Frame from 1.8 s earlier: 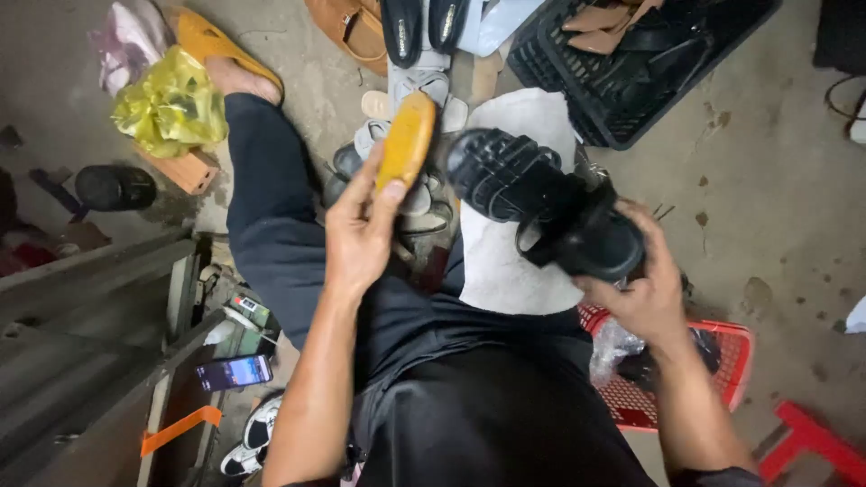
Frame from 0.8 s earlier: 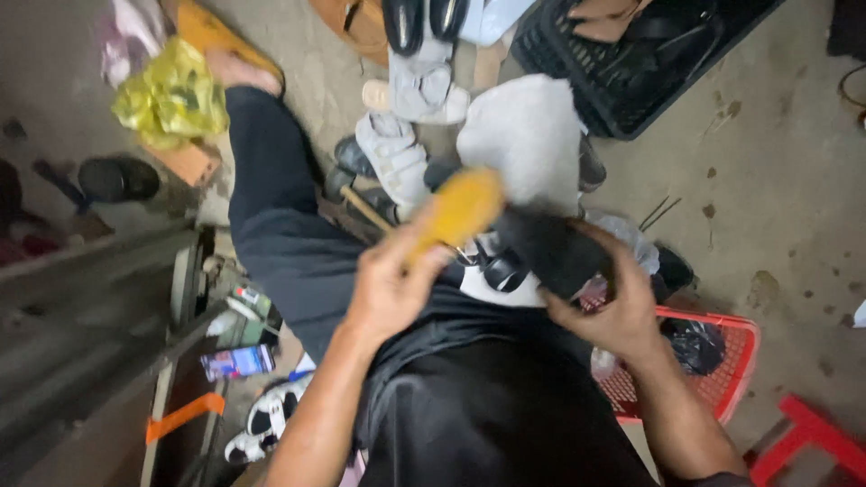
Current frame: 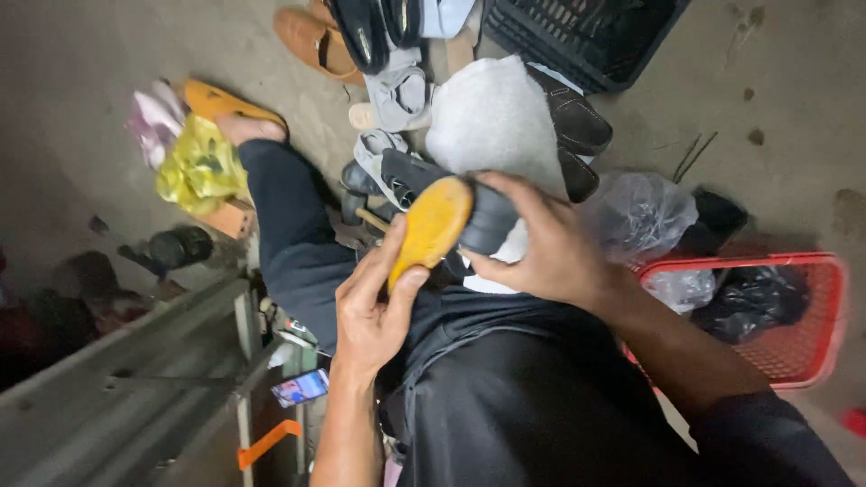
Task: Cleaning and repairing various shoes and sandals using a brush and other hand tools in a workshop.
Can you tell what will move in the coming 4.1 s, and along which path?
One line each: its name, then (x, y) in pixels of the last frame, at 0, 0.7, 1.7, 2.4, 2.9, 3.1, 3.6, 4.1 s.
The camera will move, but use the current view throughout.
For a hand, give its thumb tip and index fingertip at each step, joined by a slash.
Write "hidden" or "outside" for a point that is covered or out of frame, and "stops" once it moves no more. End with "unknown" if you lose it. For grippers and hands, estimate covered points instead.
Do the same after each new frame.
yellow wooden shoe brush: (432, 230) (420, 198) (333, 151) (517, 197) (516, 206) (541, 228) (395, 239) (290, 200)
black strappy sandal: (467, 210) (478, 197) (488, 167) (474, 145) (483, 137) (492, 143) (502, 137) (393, 204)
left hand: (420, 269)/(400, 220) (418, 227)/(394, 186) (343, 190)/(310, 160) (498, 244)/(484, 194) (485, 249)/(479, 207) (523, 266)/(506, 214) (375, 269)/(376, 227) (313, 192)/(317, 205)
right hand: (469, 255)/(482, 178) (509, 248)/(550, 174) (585, 193)/(586, 140) (574, 161)/(552, 160) (573, 139)/(538, 147) (584, 141)/(540, 142) (557, 116)/(534, 118) (442, 156)/(445, 163)

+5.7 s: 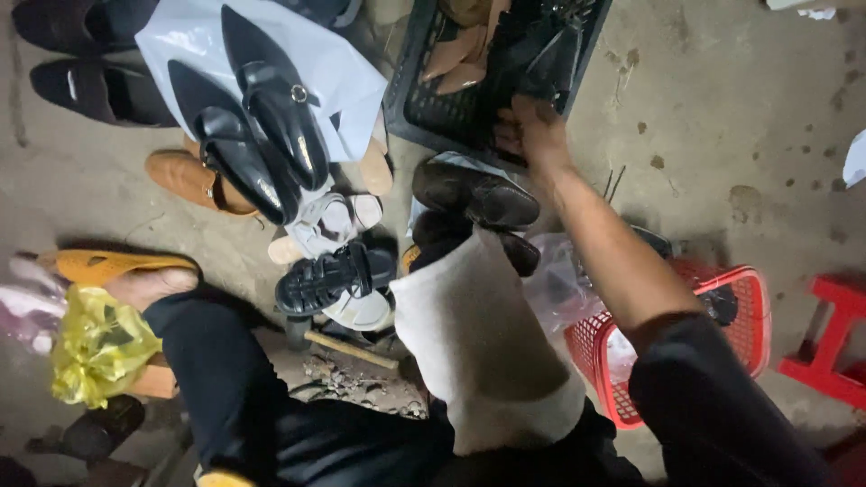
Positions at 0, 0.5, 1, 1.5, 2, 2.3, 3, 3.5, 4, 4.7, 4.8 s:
yellow wooden shoe brush: hidden hidden outside (256, 465) (309, 307) (355, 287) stops
black strappy sandal: (541, 61) (542, 44) (552, 138) (547, 313) (510, 324) (534, 304) (510, 307) (507, 375) (518, 357) (521, 368) (515, 365)
rubber mallet with wooden handle: (314, 337) (314, 337) (314, 337) (314, 337) (301, 340) (294, 341) (275, 345) (355, 454) (479, 414) outside (474, 440)
right hand: (518, 93)/(513, 99) (514, 35)/(520, 52) (613, 216)/(564, 198) (629, 398)/(619, 355) (535, 409)/(564, 388) (551, 377)/(572, 354) (538, 375)/(556, 351) (522, 432)/(560, 374) (527, 421)/(557, 349) (528, 420)/(564, 366) (524, 421)/(555, 364)

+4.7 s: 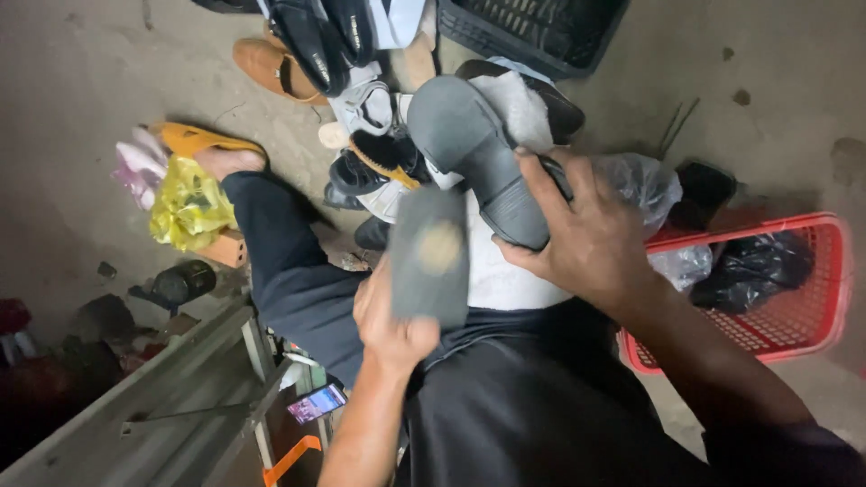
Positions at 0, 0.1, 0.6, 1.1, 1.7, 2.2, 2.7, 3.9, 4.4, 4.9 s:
black strappy sandal: (484, 160) (481, 160) (495, 189) (482, 190) (482, 194) (470, 179) (454, 180) (459, 144) (527, 77) (522, 82)
rubber mallet with wooden handle: (430, 257) (440, 241) (420, 235) (359, 179) (429, 177) (443, 183) (469, 181) (443, 239) (457, 212) (458, 216)
left hand: (422, 313)/(398, 254) (432, 268)/(416, 228) (410, 268)/(402, 236) (367, 219)/(355, 256) (417, 220)/(410, 219) (430, 218)/(414, 246) (458, 212)/(439, 233) (433, 280)/(429, 233) (449, 248)/(436, 215) (447, 251)/(443, 217)
right hand: (494, 235)/(523, 156) (492, 239)/(516, 158) (509, 272)/(529, 189) (499, 262)/(517, 186) (487, 277)/(515, 172) (494, 227)/(521, 197) (483, 229)/(514, 190) (403, 123)/(395, 80) (507, 24)/outside (547, 14)/outside

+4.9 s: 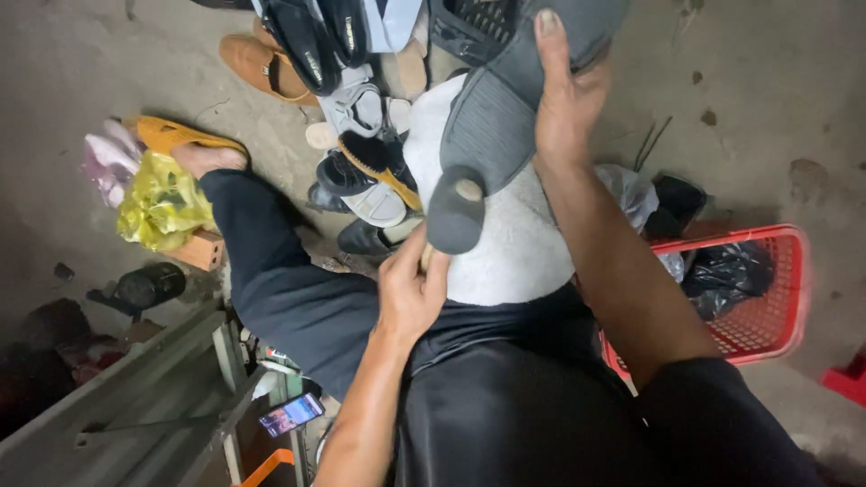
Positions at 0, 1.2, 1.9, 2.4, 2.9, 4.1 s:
black strappy sandal: (521, 84) (544, 130) (493, 152) (486, 155) (491, 155) (508, 224)
rubber mallet with wooden handle: (456, 212) (444, 206) (447, 200) (491, 194) (479, 189) (322, 214)
left hand: (443, 248)/(438, 215) (424, 244)/(432, 226) (416, 238)/(421, 203) (464, 232)/(457, 202) (454, 230)/(451, 195) (335, 239)/(343, 229)
right hand: (547, 20)/outside (589, 132)/(585, 109) (533, 172)/(582, 138) (527, 180)/(569, 144) (528, 181)/(571, 143) (597, 257)/(598, 219)

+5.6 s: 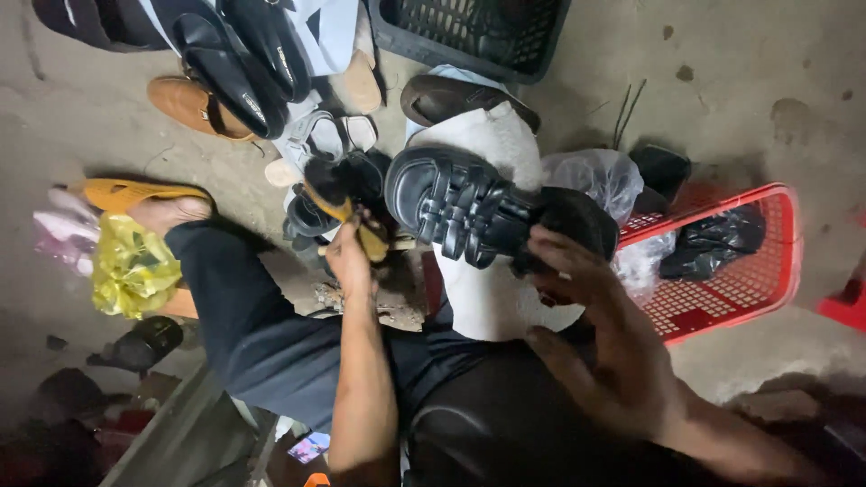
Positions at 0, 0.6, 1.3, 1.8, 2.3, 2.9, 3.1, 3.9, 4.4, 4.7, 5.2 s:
yellow wooden shoe brush: (340, 203) (349, 173) (338, 196) (372, 179) (438, 265) (462, 302) (439, 289) (416, 252) (407, 224) (420, 236) (390, 202)
black strappy sandal: (494, 214) (491, 242) (491, 275) (479, 265) (482, 270) (480, 282) (476, 287) (481, 305) (490, 266) (485, 243) (467, 240)
left hand: (356, 220)/(364, 213) (407, 223)/(396, 229) (417, 245)/(398, 220) (403, 234)/(411, 243) (448, 316)/(410, 283) (457, 349)/(445, 316) (456, 301)/(414, 256) (428, 277)/(401, 236) (420, 258)/(378, 216) (431, 261)/(394, 221) (407, 240)/(373, 195)
right hand: (532, 332)/(537, 250) (511, 272)/(532, 265) (552, 333)/(525, 270) (500, 272)/(479, 187) (533, 242)/(473, 179) (526, 235)/(467, 178) (479, 250)/(454, 195) (540, 247)/(447, 214) (619, 212)/(489, 174) (610, 192)/(497, 157) (566, 188)/(469, 150)

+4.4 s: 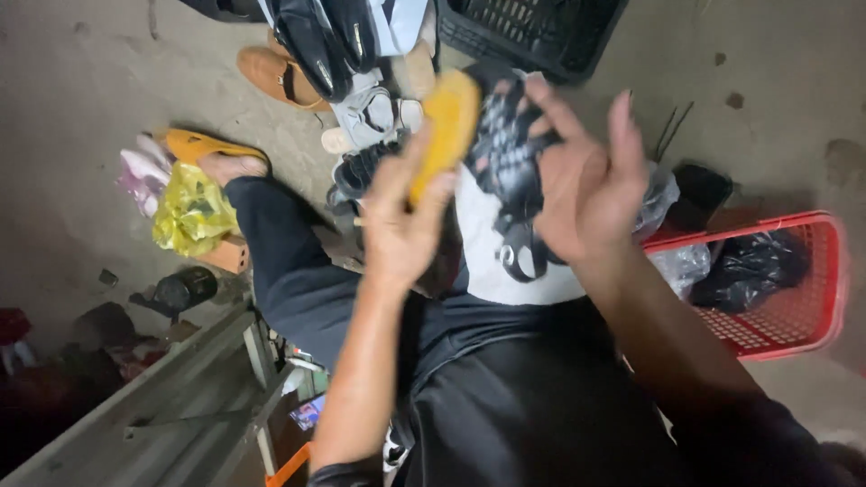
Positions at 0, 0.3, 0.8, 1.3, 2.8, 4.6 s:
yellow wooden shoe brush: (444, 133) (454, 157) (432, 121) (456, 163) (502, 249) (598, 225)
black strappy sandal: (511, 165) (510, 149) (494, 151) (500, 156) (479, 153) (578, 187)
left hand: (450, 179)/(420, 131) (459, 189)/(432, 151) (441, 161)/(417, 125) (457, 203)/(434, 160) (494, 289)/(487, 248) (324, 324)/(329, 311)
right hand: (629, 102)/(521, 84) (624, 91)/(530, 75) (586, 93)/(507, 74) (603, 96)/(503, 70) (491, 249)/(528, 152) (578, 205)/(609, 225)

